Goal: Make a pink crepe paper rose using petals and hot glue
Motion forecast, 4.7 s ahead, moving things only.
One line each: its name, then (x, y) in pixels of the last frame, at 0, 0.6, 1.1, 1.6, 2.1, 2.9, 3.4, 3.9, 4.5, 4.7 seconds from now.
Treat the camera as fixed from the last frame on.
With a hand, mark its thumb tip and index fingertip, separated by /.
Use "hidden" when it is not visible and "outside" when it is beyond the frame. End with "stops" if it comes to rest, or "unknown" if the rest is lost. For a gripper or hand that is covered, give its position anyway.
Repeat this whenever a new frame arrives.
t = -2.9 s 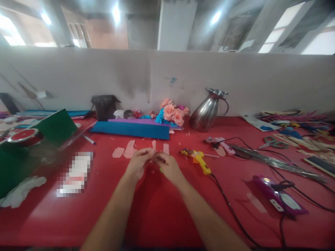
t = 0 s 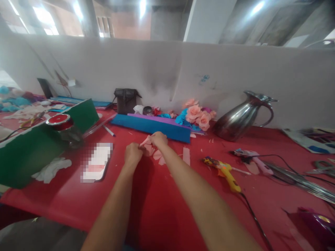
pink crepe paper rosebud on a stem: (143, 144) (162, 147) (167, 156) (134, 136) (169, 162) (172, 166) (173, 166) (175, 169) stops
pink crepe paper petal: (149, 142) (175, 157) (177, 172) (133, 164) (175, 182) stops
yellow hot glue gun: (225, 170) (225, 170) (225, 170) (228, 171) (230, 171) (204, 188) (204, 188) (205, 187) (206, 186) (210, 186)
left hand: (143, 150)/(144, 149) (176, 158)/(175, 156) (174, 170)/(171, 168) (152, 145)/(147, 145) (174, 177)/(171, 176) (172, 177)/(170, 178) (171, 180)/(170, 179) (170, 181)/(169, 180) (168, 179)/(168, 180) (168, 179)/(168, 179)
right hand: (148, 135)/(150, 138) (174, 160)/(177, 153) (180, 172)/(179, 163) unknown

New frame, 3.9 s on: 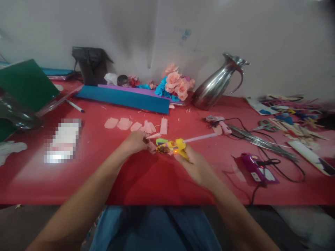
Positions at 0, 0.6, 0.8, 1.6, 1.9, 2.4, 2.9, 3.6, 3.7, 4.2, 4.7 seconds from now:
pink crepe paper rosebud on a stem: (153, 137) (153, 137) (153, 137) (153, 137) (153, 137) (153, 133) (152, 131) (158, 119) (159, 120) (161, 122) (162, 121)
pink crepe paper petal: (151, 148) (152, 148) (153, 148) (152, 148) (152, 148) (154, 147) (156, 142) (167, 122) stops
yellow hot glue gun: (178, 147) (180, 146) (183, 145) (177, 151) (177, 151) (197, 130) (199, 133) stops
left hand: (149, 148)/(147, 147) (146, 146)/(147, 147) (146, 146)/(147, 146) (149, 147)/(148, 147) (149, 147)/(148, 147) (153, 142)/(151, 145) (156, 137)/(153, 139) (157, 126)/(156, 133) (157, 127)/(157, 133) (159, 128)/(159, 133) (160, 128)/(159, 129)
right hand: (175, 153)/(173, 147) (177, 151)/(176, 144) (178, 151)/(178, 145) (175, 156)/(175, 152) (176, 157)/(176, 153) (197, 132)/(197, 138) (159, 137)/(156, 140) (171, 120)/(169, 125) (171, 120)/(169, 126) (171, 121)/(170, 126) (170, 121)/(168, 124)

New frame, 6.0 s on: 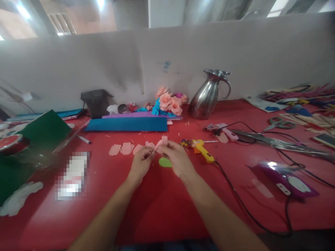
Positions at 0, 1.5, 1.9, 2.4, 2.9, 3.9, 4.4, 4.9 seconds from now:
pink crepe paper rosebud on a stem: (158, 146) (149, 141) (150, 140) (149, 141) stops
pink crepe paper petal: (162, 144) (153, 140) (155, 139) (152, 140) (151, 142) stops
left hand: (156, 151)/(157, 154) (150, 147)/(150, 151) (148, 147)/(149, 149) (148, 147)/(148, 149) (150, 149)/(149, 154) (149, 148)/(148, 149) (152, 150)/(153, 154) (151, 149)/(151, 151)
right hand: (159, 147)/(159, 148) (148, 155)/(149, 157) (151, 154)/(150, 155) (149, 155)/(149, 156) (149, 156)/(148, 160) (151, 154)/(149, 156) (149, 155)/(147, 159) (149, 154)/(148, 159)

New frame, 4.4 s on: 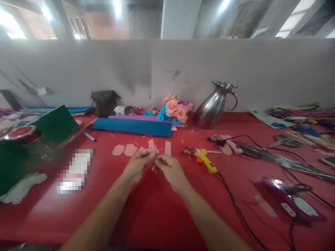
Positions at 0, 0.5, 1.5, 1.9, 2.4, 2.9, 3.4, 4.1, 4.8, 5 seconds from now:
pink crepe paper rosebud on a stem: (152, 146) (152, 146) (153, 148) (154, 146) (153, 148) (154, 148) (155, 149) (153, 148) (109, 130) (115, 133)
left hand: (156, 154)/(157, 158) (156, 154)/(156, 155) (157, 155)/(158, 157) (155, 152)/(153, 161) (155, 154)/(156, 157) (157, 155)/(158, 154) (157, 156)/(160, 153) (154, 153)/(156, 154) (116, 135)/(115, 137) (121, 137)/(120, 141)
right hand: (153, 159)/(151, 162) (153, 158)/(152, 163) (152, 158)/(152, 165) (153, 157)/(153, 163) (153, 157)/(151, 163) (155, 157)/(149, 156) (155, 156)/(151, 159) (155, 157)/(152, 158) (143, 151)/(138, 153) (133, 144)/(134, 145)

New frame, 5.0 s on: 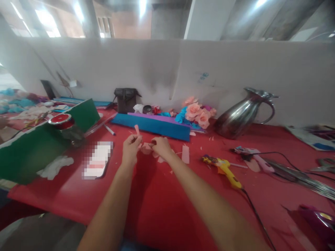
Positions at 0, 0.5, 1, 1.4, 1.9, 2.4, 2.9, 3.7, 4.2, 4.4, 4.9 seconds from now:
pink crepe paper rosebud on a stem: (137, 130) (139, 133) (140, 133) (140, 129) (164, 147) (168, 155) (170, 161) (172, 162) (173, 164) stops
pink crepe paper petal: (147, 148) (147, 147) (149, 142) (159, 135) (178, 166) (179, 174) (176, 179) stops
yellow hot glue gun: (225, 167) (225, 167) (225, 167) (225, 167) (225, 167) (225, 169) (228, 181) (203, 188) (205, 185) stops
left hand: (143, 135)/(141, 139) (145, 137)/(142, 141) (145, 138)/(144, 141) (146, 136)/(144, 139) (176, 154)/(175, 160) (180, 169)/(176, 170) (176, 174)/(174, 174) (175, 176)/(174, 176) (173, 178)/(172, 179) (172, 177)/(174, 180) (169, 176)/(171, 179)
right hand: (151, 144)/(151, 145) (150, 142)/(150, 144) (154, 139)/(153, 140) (164, 137)/(162, 135) (188, 169)/(179, 168) (225, 175)/(224, 173) (223, 194)/(220, 185) (200, 197)/(198, 185) (202, 194)/(201, 181) (202, 193)/(200, 180) (204, 193)/(203, 184)

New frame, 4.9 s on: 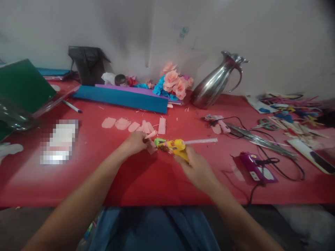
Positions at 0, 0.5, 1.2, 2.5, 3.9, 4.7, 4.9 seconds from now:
pink crepe paper rosebud on a stem: (151, 135) (151, 135) (150, 133) (152, 115) (157, 119) stops
pink crepe paper petal: (151, 148) (151, 148) (152, 145) (164, 118) (163, 122) (161, 123) (160, 123)
yellow hot glue gun: (178, 148) (179, 149) (199, 133) (209, 131) stops
left hand: (147, 146)/(149, 148) (150, 147)/(149, 147) (150, 145)/(149, 145) (152, 121)/(152, 128) (154, 126)/(152, 126) stops
right hand: (176, 154)/(176, 148) (177, 157)/(177, 150) (193, 137)/(195, 140) (169, 113)/(165, 113) (167, 117)/(163, 118) stops

